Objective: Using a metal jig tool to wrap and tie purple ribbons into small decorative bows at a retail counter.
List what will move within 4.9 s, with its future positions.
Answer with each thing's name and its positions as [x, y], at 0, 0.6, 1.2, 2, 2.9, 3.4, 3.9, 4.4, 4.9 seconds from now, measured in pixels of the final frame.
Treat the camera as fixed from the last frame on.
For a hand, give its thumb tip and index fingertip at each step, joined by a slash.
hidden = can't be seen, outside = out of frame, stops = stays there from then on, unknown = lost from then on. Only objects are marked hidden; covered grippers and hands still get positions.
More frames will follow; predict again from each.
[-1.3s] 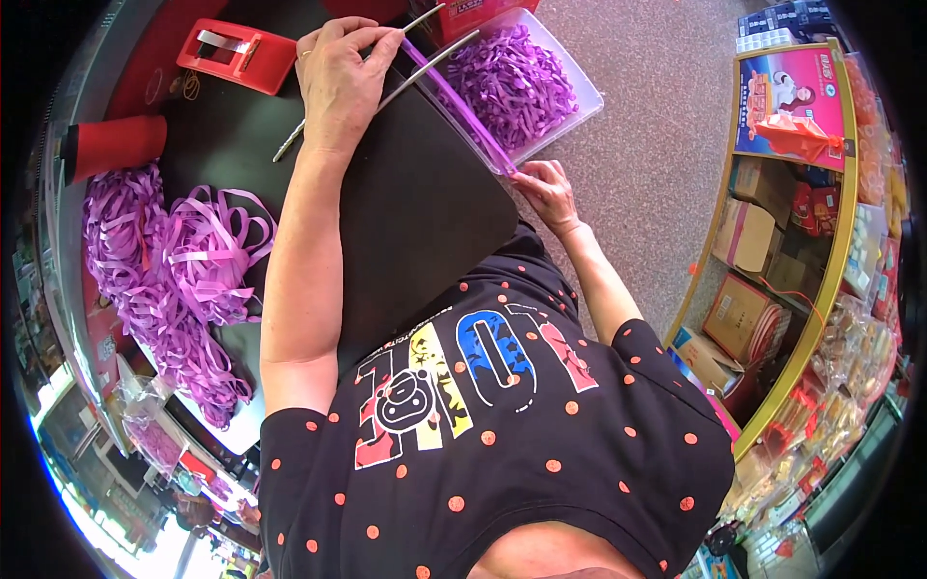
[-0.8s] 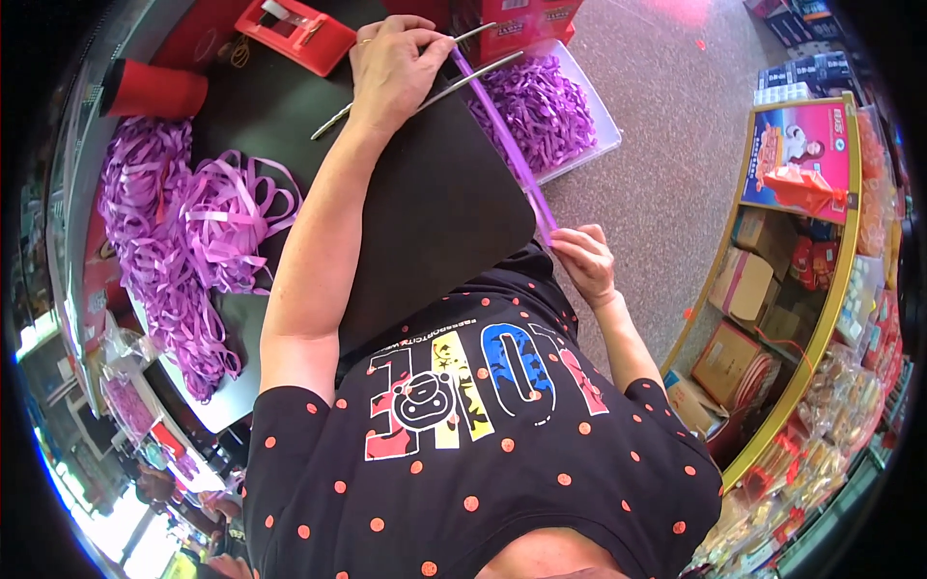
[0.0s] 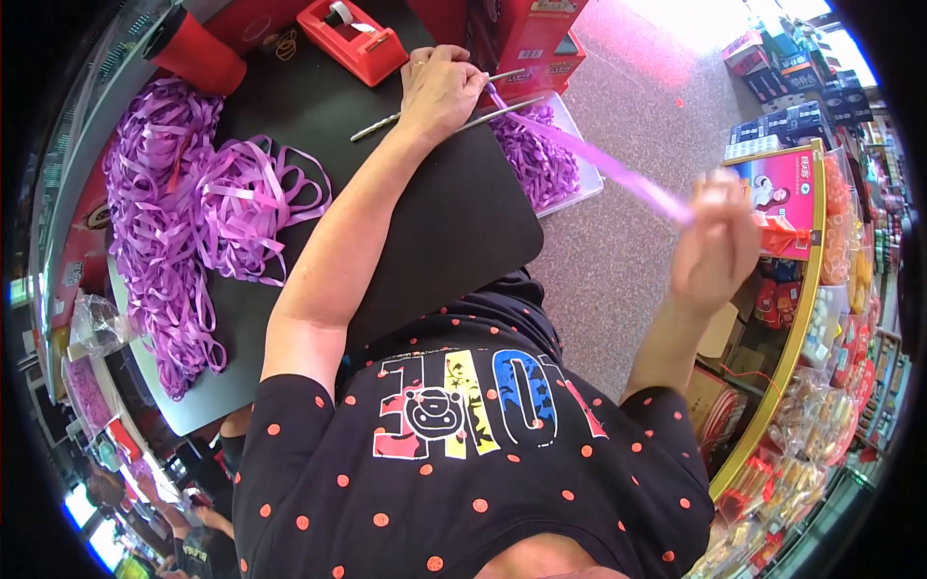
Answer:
purple ribbon strip: [579, 148] [479, 44] [500, 102] [535, 146] [494, 75] [511, 106] [511, 105] [508, 100] [509, 97]
left hand: [485, 78]/[477, 77] [485, 94]/[489, 83] [481, 95]/[488, 83] [484, 91]/[492, 81] [485, 96]/[484, 86] [486, 95]/[485, 85] [498, 74]/[499, 57] [545, 117]/[563, 119] [518, 111]/[535, 109]
right hand: [715, 236]/[699, 193] outside [467, 20]/[456, 22] [632, 197]/[601, 169] outside [516, 45]/[489, 46] [577, 115]/[550, 113] [560, 82]/[542, 90] [543, 35]/[531, 34]

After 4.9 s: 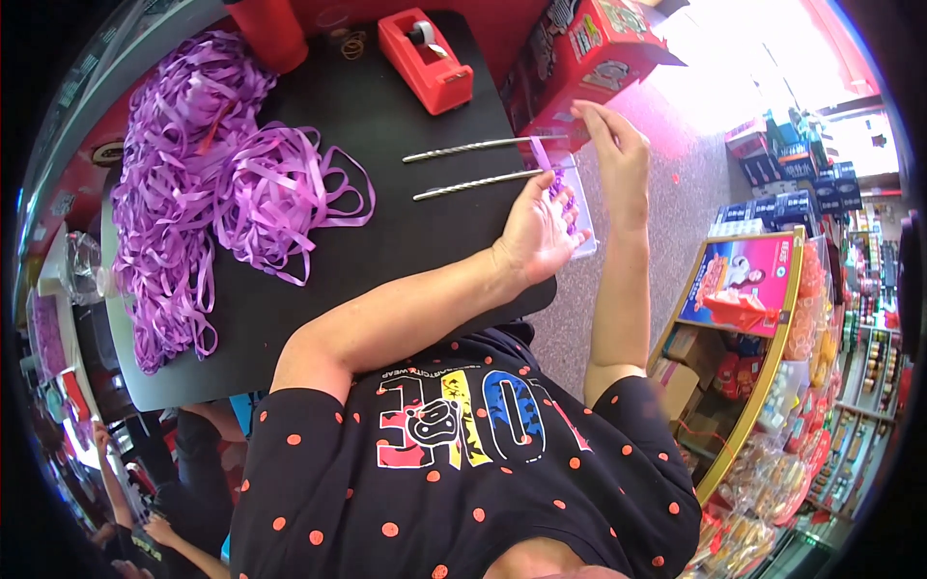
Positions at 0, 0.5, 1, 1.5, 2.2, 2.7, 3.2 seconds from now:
piece of clear tape: hidden [448, 49] [468, 57] [479, 95] [578, 199] hidden hidden
left hand: [551, 172]/[559, 170] [552, 170]/[580, 176] [554, 168]/[558, 177] [557, 174]/[584, 174] [583, 200]/[553, 169] [582, 203]/[561, 172] [584, 197]/[562, 172]
right hand: [590, 110]/[577, 105] [459, 48]/[462, 60] [479, 56]/[481, 61] [484, 94]/[489, 90] [588, 203]/[583, 197] [599, 198]/[593, 189] [569, 158]/[566, 157]

